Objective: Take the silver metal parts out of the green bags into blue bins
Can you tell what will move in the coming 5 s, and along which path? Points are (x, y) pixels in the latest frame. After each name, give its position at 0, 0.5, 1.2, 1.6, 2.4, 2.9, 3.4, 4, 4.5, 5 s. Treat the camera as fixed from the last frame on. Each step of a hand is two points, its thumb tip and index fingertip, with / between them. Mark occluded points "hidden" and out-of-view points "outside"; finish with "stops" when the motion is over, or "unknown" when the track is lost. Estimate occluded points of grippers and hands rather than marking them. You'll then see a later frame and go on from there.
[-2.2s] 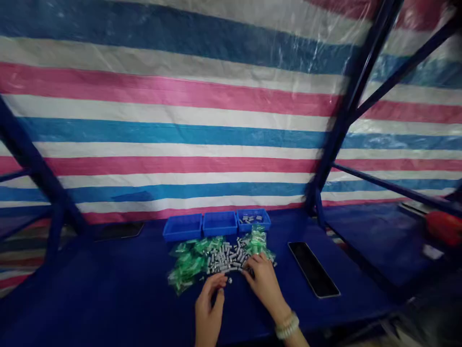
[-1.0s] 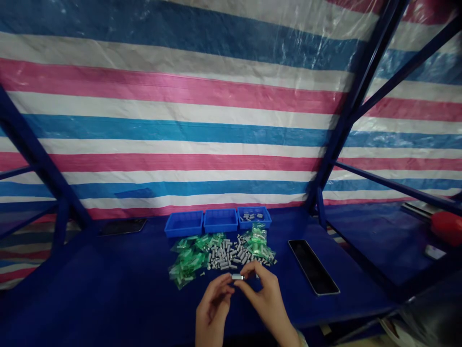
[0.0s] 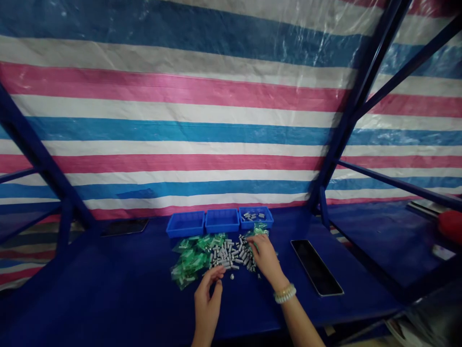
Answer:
small silver metal cylinder: hidden hidden hidden hidden hidden hidden (242, 265) (237, 283) (241, 279) (254, 218)
left hand: (222, 278)/(224, 269) (222, 278)/(225, 271) (238, 294)/(240, 284) (231, 294)/(234, 283) (219, 281)/(224, 272) (220, 281)/(226, 274) (221, 280)/(225, 273) (239, 290)/(241, 285) (232, 288)/(231, 277) (216, 272)/(220, 261)
right hand: (253, 245)/(246, 243) (245, 262)/(240, 261) (237, 285)/(235, 288) (235, 284)/(238, 279) (257, 240)/(252, 240) (250, 269)/(249, 264) (242, 271)/(242, 262) (234, 283)/(233, 284) (237, 284)/(240, 281) (253, 219)/(251, 216)

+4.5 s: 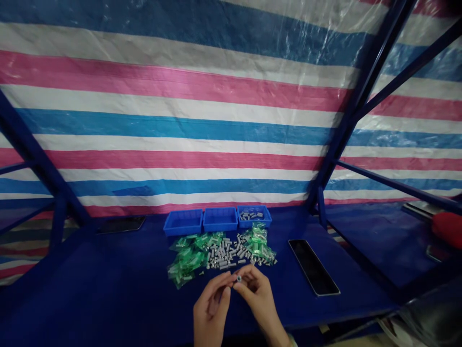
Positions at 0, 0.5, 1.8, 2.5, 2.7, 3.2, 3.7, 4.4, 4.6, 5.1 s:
small silver metal cylinder: (239, 279) (253, 217) hidden hidden hidden hidden hidden hidden hidden hidden
small silver metal cylinder: hidden hidden (234, 281) (249, 217) hidden hidden hidden hidden hidden hidden
small silver metal cylinder: hidden hidden hidden hidden hidden (232, 264) (232, 280) (248, 219) (249, 215) hidden
left hand: (230, 288)/(229, 276) (214, 271)/(218, 260) (233, 295)/(233, 280) (219, 281)/(223, 267) (218, 285)/(222, 272) (219, 286)/(222, 273) (232, 293)/(232, 281) (218, 284)/(222, 277) (217, 286)/(222, 278) (214, 289)/(219, 281)
right hand: (235, 284)/(238, 281) (251, 218)/(249, 215) (230, 285)/(231, 283) (250, 220)/(247, 215) (251, 227)/(247, 220) (237, 266)/(233, 266) (232, 281)/(231, 282) (250, 220)/(246, 216) (251, 220)/(249, 212) (229, 265)/(226, 267)

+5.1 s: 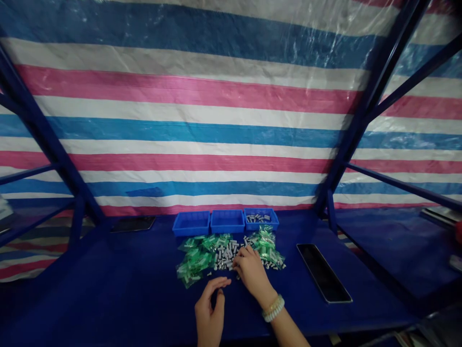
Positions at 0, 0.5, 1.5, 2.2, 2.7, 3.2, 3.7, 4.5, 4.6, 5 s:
small silver metal cylinder: hidden (237, 269) (246, 281) hidden hidden hidden hidden hidden hidden hidden
small silver metal cylinder: hidden hidden hidden hidden hidden (238, 287) (249, 275) hidden hidden hidden
left hand: (222, 289)/(227, 281) (223, 287)/(228, 280) (238, 294)/(241, 278) (223, 269)/(227, 264) (226, 266)/(230, 267) (243, 292)/(243, 286) (239, 288)/(242, 273) (232, 281)/(235, 276) stops
right hand: (236, 266)/(233, 268) (244, 273)/(237, 271) (241, 284)/(245, 280) (255, 240)/(250, 237) (249, 270)/(245, 264) (235, 288)/(236, 287) (246, 278)/(246, 275) (252, 251)/(249, 255) (252, 252)/(249, 256) (250, 260)/(245, 260)

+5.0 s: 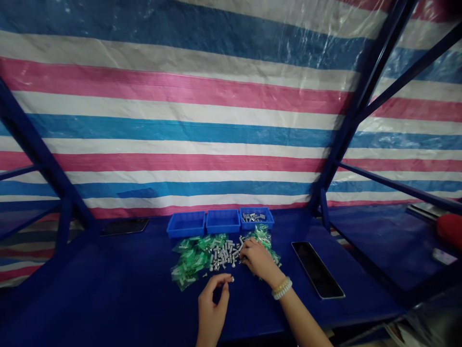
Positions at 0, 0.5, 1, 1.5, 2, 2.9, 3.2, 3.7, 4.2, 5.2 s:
small silver metal cylinder: hidden (239, 278) (245, 278) (254, 217) hidden hidden hidden hidden hidden hidden
small silver metal cylinder: hidden hidden hidden hidden hidden (241, 281) (249, 220) hidden hidden hidden
small silver metal cylinder: hidden hidden hidden hidden hidden hidden hidden hidden (240, 241) (244, 269)
left hand: (227, 282)/(231, 279) (240, 292)/(241, 280) (235, 291)/(238, 281) (228, 291)/(233, 280) (229, 292)/(234, 282) (233, 294)/(232, 276) (234, 293)/(237, 276) (233, 296)/(241, 287) (232, 294)/(237, 281) (234, 289)/(235, 273)
right hand: (245, 259)/(241, 260) (237, 282)/(236, 281) (239, 280)/(243, 276) (253, 219)/(250, 215) (245, 254)/(243, 253) (238, 285)/(240, 282) (251, 222)/(249, 217) (241, 240)/(241, 243) (241, 243)/(239, 245) (241, 271)/(242, 268)

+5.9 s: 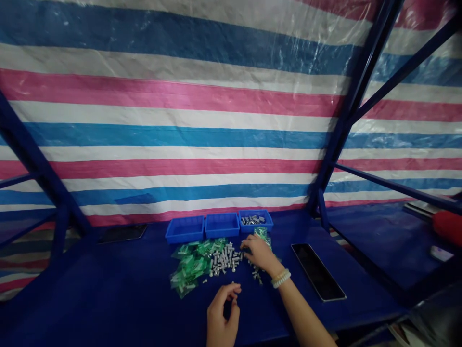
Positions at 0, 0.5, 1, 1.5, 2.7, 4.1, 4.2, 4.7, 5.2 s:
small silver metal cylinder: hidden hidden (240, 267) (242, 284) hidden hidden hidden hidden hidden
small silver metal cylinder: hidden hidden hidden hidden hidden (245, 284) (243, 284) (249, 220) hidden
left hand: (234, 299)/(241, 289) (235, 301)/(242, 292) (235, 294)/(232, 276) (236, 303)/(237, 286) (235, 299)/(241, 285) (233, 302)/(232, 284) (237, 303)/(239, 288) (226, 295)/(230, 282) (225, 299)/(232, 288)
right hand: (246, 253)/(241, 250) (244, 259)/(243, 255) (242, 265)/(242, 265) (240, 288)/(239, 287) (241, 255)/(237, 256) (245, 288)/(248, 285) (242, 290)/(247, 286) (254, 223)/(248, 218) (233, 247)/(232, 249)

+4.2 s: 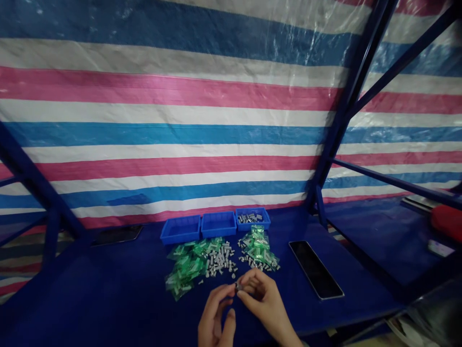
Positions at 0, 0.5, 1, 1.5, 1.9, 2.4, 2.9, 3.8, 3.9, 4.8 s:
small silver metal cylinder: (238, 286) (245, 219) hidden hidden hidden hidden hidden hidden hidden hidden
small silver metal cylinder: hidden hidden hidden hidden (228, 245) (234, 286) (236, 277) hidden hidden hidden
left hand: (231, 306)/(234, 290) (221, 297)/(225, 283) (221, 301)/(227, 289) (220, 300)/(227, 290) (219, 301)/(222, 285) (241, 309)/(242, 289) (232, 301)/(230, 278) (227, 296)/(232, 288) (227, 297)/(233, 290) (232, 310)/(233, 284)
right hand: (237, 293)/(242, 288) (250, 223)/(244, 217) (230, 246)/(228, 249) (230, 249)/(229, 249) (234, 248)/(232, 246) (239, 289)/(232, 285) (238, 283)/(236, 272) (230, 241)/(227, 242) (228, 245)/(226, 246) (236, 287)/(235, 286)

